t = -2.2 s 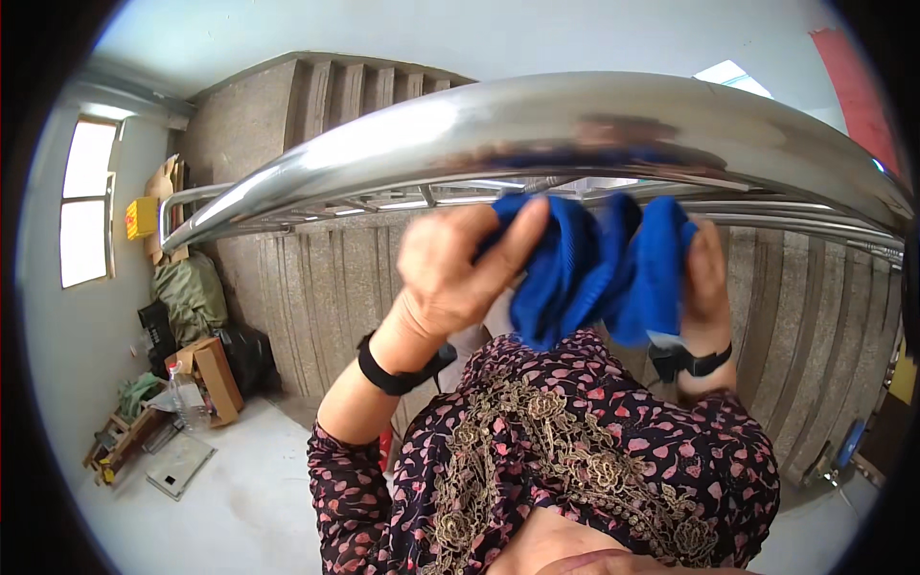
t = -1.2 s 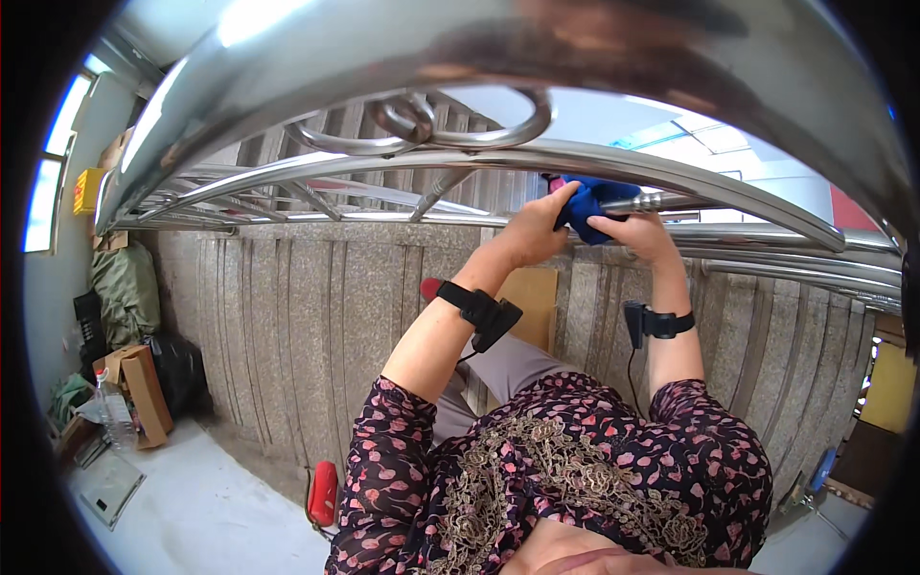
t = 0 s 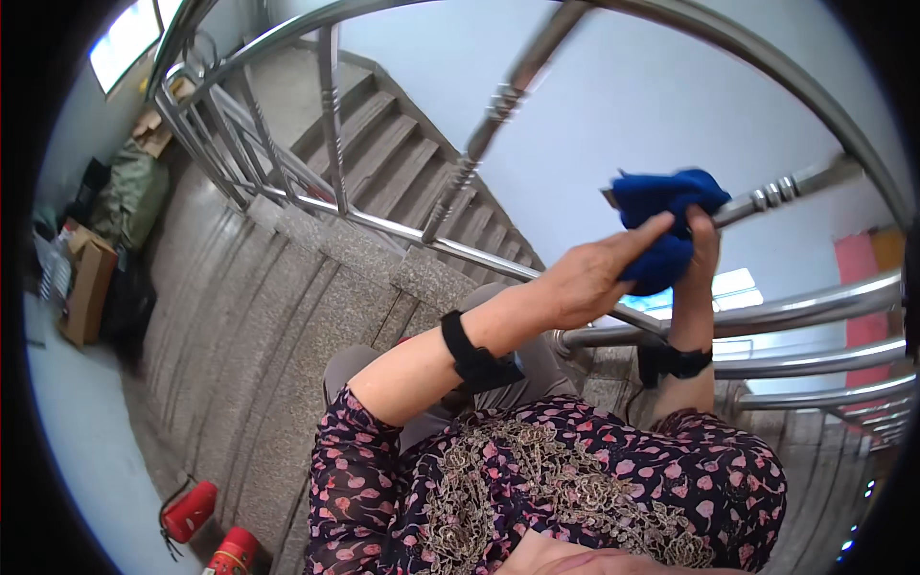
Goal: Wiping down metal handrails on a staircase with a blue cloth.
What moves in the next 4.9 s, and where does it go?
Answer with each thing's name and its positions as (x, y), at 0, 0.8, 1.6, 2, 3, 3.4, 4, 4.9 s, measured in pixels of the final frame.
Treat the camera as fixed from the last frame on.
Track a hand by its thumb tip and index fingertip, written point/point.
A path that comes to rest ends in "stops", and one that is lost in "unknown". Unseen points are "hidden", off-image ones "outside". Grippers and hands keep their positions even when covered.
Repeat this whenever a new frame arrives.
blue cloth: (664, 218) (740, 339) (860, 313) (777, 318) (629, 334) (644, 349) (832, 350) hidden
left hand: (627, 282)/(667, 214) (646, 310)/(685, 258) (832, 284)/(865, 276) (741, 293)/(779, 286) (617, 311)/(640, 303) (620, 319)/(642, 304) (806, 337)/(782, 347) unknown
right hand: (693, 207)/(681, 184) (779, 350)/(780, 333) unknown

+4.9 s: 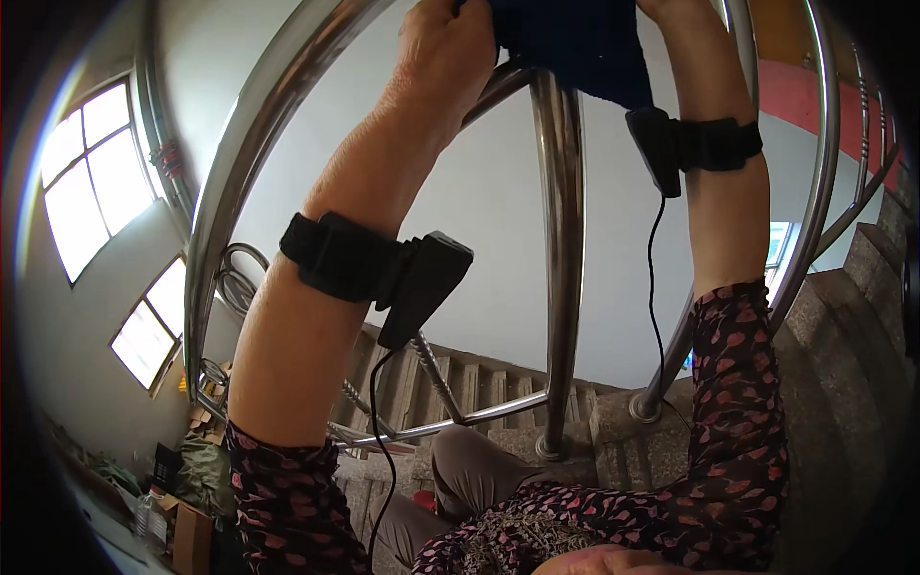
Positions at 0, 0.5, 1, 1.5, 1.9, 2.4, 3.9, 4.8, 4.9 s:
blue cloth: (575, 40) (502, 168) (368, 208) (402, 261) (412, 310) (398, 263) (264, 247) (317, 327) (324, 351)
left hand: (498, 4)/outside (451, 134)/(460, 89) (340, 266)/(334, 228) (352, 291)/(338, 261) (389, 315)/(387, 301) (378, 281)/(386, 261) (288, 290)/(284, 286) (320, 361)/(320, 348) (311, 379)/(308, 366)
right hand: outside (502, 98)/(491, 45) (370, 245)/(331, 210) (412, 237)/(409, 198) (413, 295)/(422, 262) (411, 265)/(411, 215) (250, 285)/(261, 275) (286, 312)/(290, 299) (306, 333)/(307, 321)

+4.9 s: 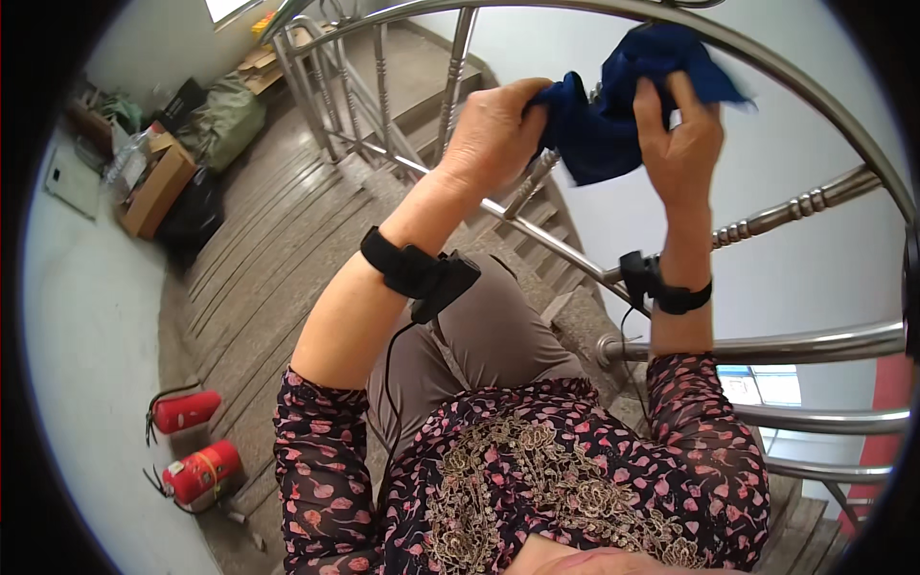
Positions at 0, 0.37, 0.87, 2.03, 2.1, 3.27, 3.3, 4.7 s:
blue cloth: (625, 108) (580, 111) (522, 150) (568, 213) (564, 229) (511, 237) (508, 238) (597, 290)
left hand: (545, 106)/(552, 87) (526, 95)/(539, 78) (505, 125)/(526, 125) (538, 188)/(547, 198) (537, 206)/(546, 214) (498, 238)/(505, 238) (497, 237)/(505, 238) (585, 278)/(587, 283)
right hand: (650, 75)/(660, 66) (583, 111)/(629, 94) (517, 173)/(534, 154) (586, 215)/(593, 201) (579, 228)/(586, 216) (520, 242)/(532, 232) (518, 240)/(529, 231) (625, 291)/(624, 289)

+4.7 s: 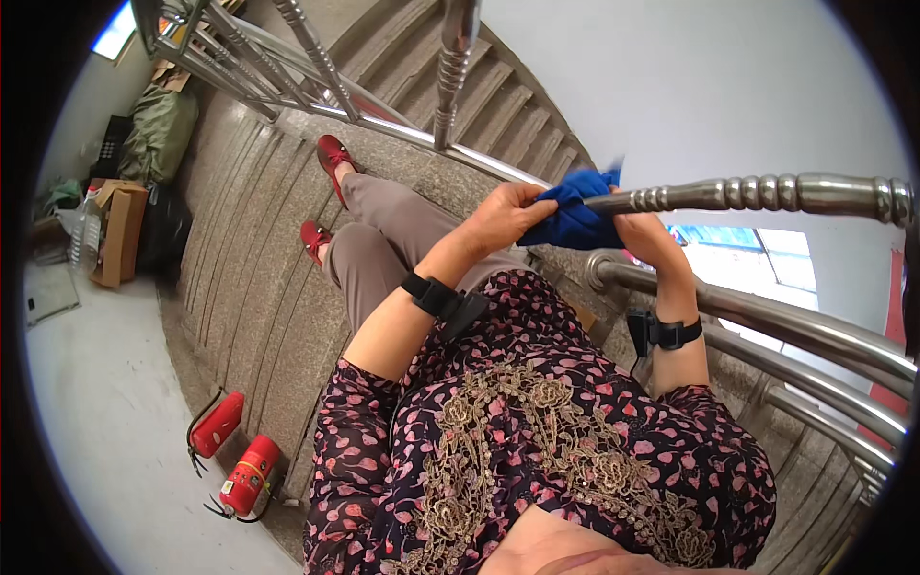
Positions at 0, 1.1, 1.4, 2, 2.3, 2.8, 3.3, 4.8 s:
blue cloth: (575, 213) (544, 226) (505, 163) outside outside outside outside (440, 99)
left hand: (556, 204)/(561, 206) (513, 178)/(519, 169) (430, 145)/(444, 149) outside outside outside outside/(403, 3) (424, 104)/(427, 89)
right hand: (612, 209)/(611, 205) (593, 256)/(575, 245) (583, 158)/(567, 140) unknown

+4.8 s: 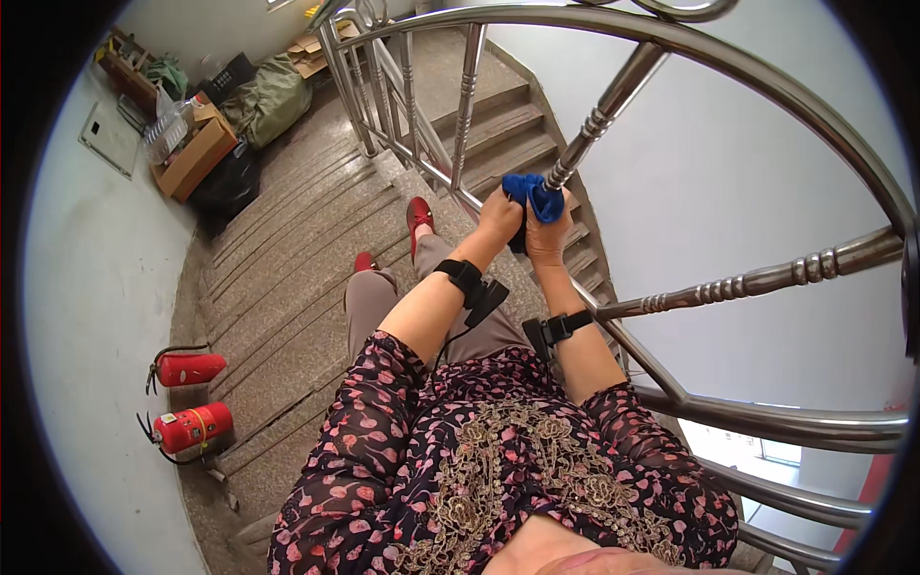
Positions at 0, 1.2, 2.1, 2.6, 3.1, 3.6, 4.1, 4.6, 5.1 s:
blue cloth: (530, 201) (475, 111) (469, 171) (455, 190) (459, 194) (485, 196) (464, 183) (480, 197) (461, 140)
left hand: (516, 200)/(522, 190) (444, 140)/(455, 124) (451, 169)/(458, 168) (425, 174)/(429, 176) (435, 174)/(440, 175) (446, 175)/(450, 174) (442, 176)/(446, 180) (450, 171)/(458, 175) (439, 151)/(467, 157)
right hand: (527, 194)/(553, 183) (500, 60)/(522, 62) (471, 167)/(485, 161) (471, 202)/(480, 197) (481, 209)/(484, 204) (521, 203)/(513, 179) (486, 208)/(489, 201) (495, 180)/(509, 170) (482, 115)/(461, 119)

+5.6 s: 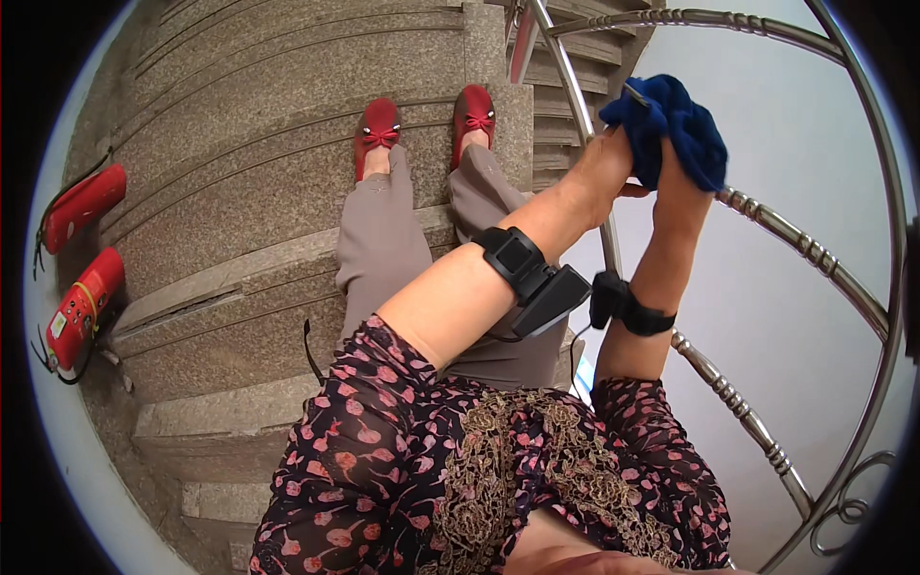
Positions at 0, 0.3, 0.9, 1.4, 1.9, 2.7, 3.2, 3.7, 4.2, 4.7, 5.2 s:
blue cloth: (668, 126) (607, 85) (541, 86) (547, 61) (648, 94) (802, 324) (803, 454) (845, 403) (832, 440) (812, 520) (829, 495)
left hand: (645, 111)/(653, 124) (601, 110)/(609, 108) (579, 85)/(583, 87) (576, 69)/(571, 68) (623, 86)/(634, 90) (717, 288)/(779, 254) (866, 412)/(863, 394) unknown
right hand: (654, 128)/(671, 105) (608, 97)/(630, 78) (560, 82)/(563, 82) (570, 76)/(571, 72) (675, 133)/(668, 115) (813, 386)/(815, 354) (800, 478)/(795, 466) (810, 436)/(834, 423) (781, 484)/(820, 474) (776, 546)/(801, 546) (785, 537)/(807, 539)

